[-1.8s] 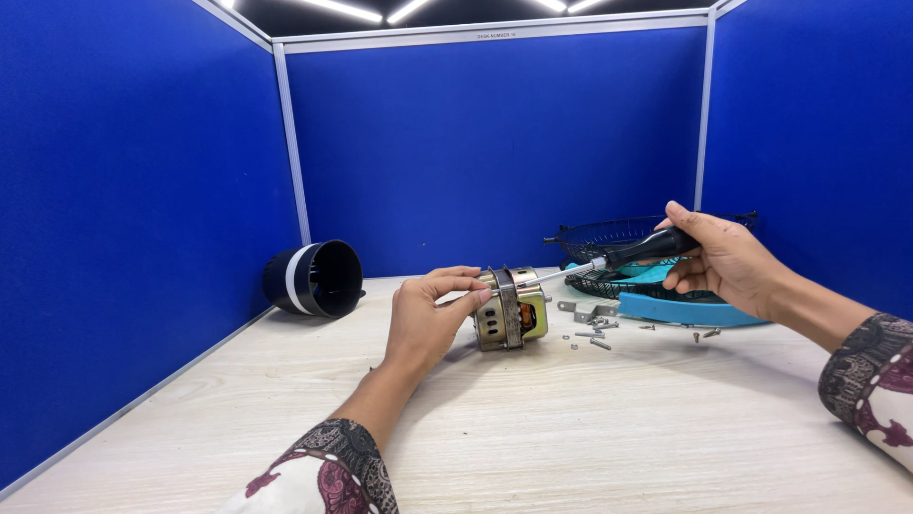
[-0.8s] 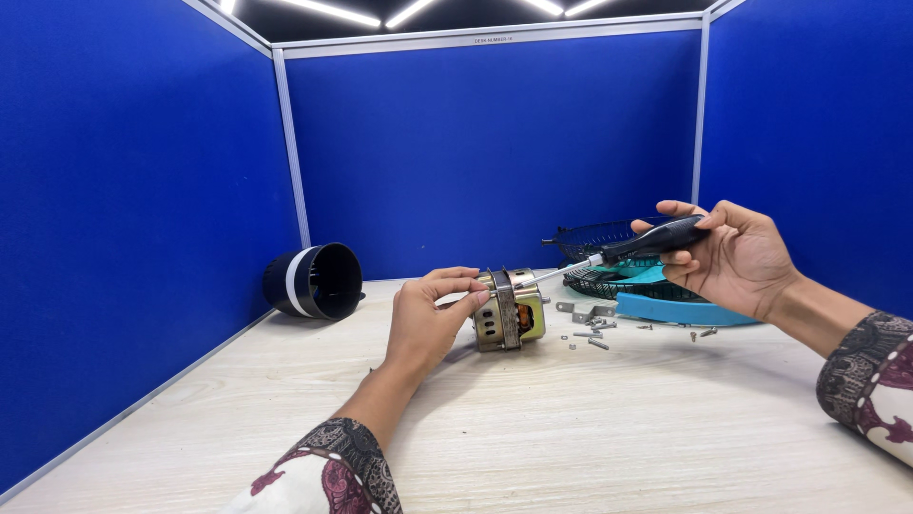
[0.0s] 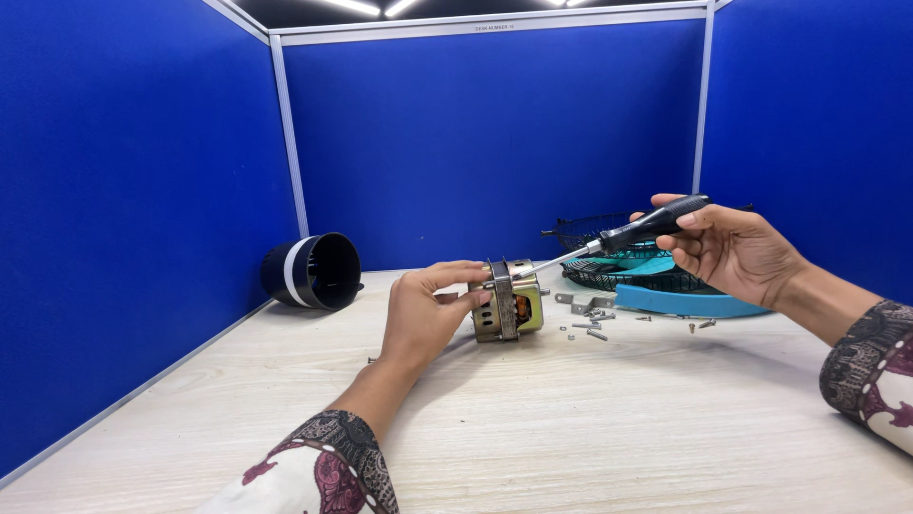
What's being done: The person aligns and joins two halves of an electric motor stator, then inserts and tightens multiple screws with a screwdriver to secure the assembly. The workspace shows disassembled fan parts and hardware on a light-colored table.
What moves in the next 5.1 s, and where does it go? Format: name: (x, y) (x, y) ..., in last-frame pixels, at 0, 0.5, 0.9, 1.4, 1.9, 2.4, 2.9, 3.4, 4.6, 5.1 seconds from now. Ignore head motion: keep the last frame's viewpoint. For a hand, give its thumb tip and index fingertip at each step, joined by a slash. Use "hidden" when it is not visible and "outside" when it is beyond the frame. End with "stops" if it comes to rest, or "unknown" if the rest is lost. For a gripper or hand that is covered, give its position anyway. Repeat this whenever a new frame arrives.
black-handled screwdriver: (621, 237) (619, 241) (620, 257) (618, 253) (625, 246) (624, 249) (624, 247) (618, 240) (618, 249) (622, 251)
right hand: (687, 220)/(652, 206) (684, 224)/(658, 214) (678, 211)/(658, 246) (668, 222)/(661, 243) (688, 198)/(664, 226) (689, 209)/(668, 248) (690, 214)/(662, 216) (690, 197)/(664, 210) (673, 238)/(662, 220) (675, 203)/(668, 213)

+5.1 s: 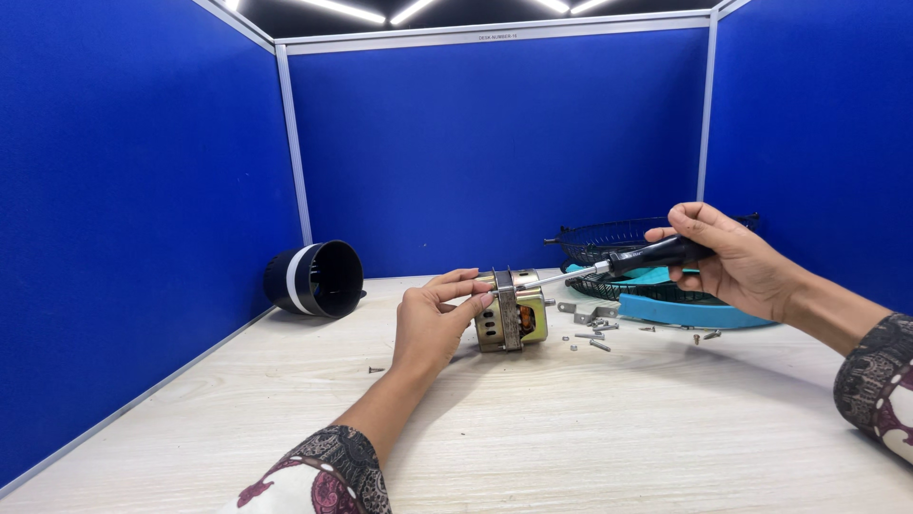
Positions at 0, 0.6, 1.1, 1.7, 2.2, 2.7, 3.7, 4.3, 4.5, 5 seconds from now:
black-handled screwdriver: (625, 261) (624, 262) (624, 250) (632, 255) (630, 246) (632, 252) (627, 238) (624, 236) (623, 237) (624, 230)
right hand: (677, 214)/(671, 224) (680, 225)/(684, 247) (689, 202)/(664, 222) (730, 197)/(725, 198) (713, 195)/(684, 197) (704, 196)/(697, 215) (701, 208)/(705, 174) (686, 204)/(694, 185) (680, 198)/(687, 199) (680, 207)/(701, 179)

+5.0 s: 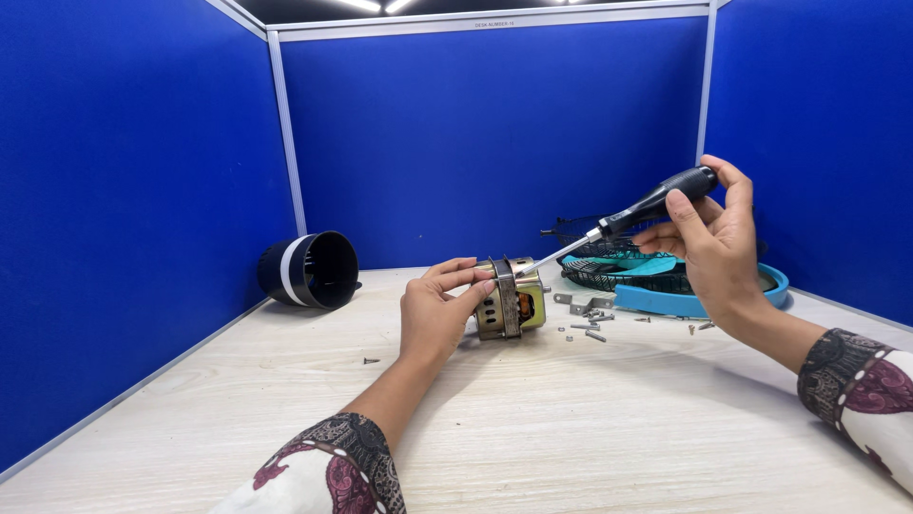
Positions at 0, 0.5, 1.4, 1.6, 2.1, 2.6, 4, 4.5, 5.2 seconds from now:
right hand: (677, 197)/(698, 169) (685, 188)/(690, 172) (681, 194)/(690, 175) (687, 198)/(712, 154) (686, 185)/(702, 144) (684, 195)/(682, 163) (666, 201)/(703, 154) (680, 197)/(708, 146) (675, 188)/(686, 168)

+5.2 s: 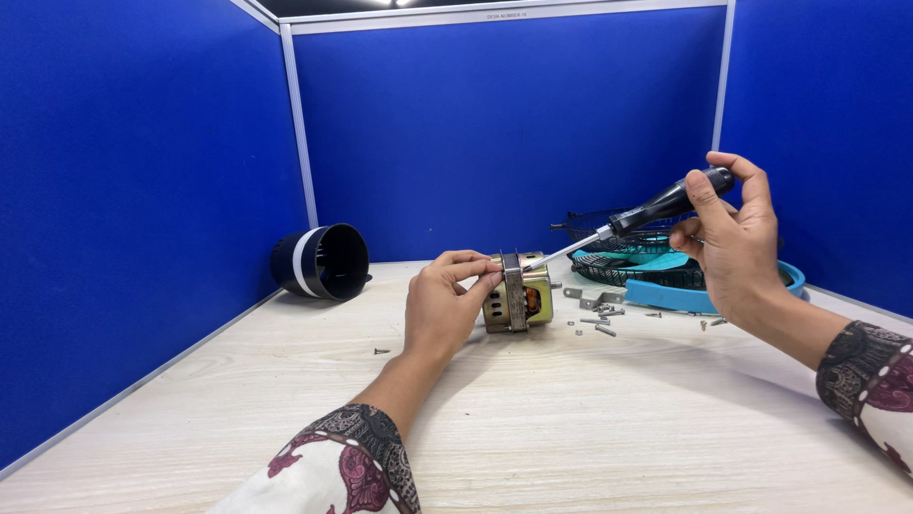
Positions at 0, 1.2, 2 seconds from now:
left hand: (501, 277)/(502, 275) (498, 283)/(505, 276) (498, 275)/(490, 254)
right hand: (694, 182)/(706, 161) (709, 180)/(722, 142) (709, 183)/(697, 168)

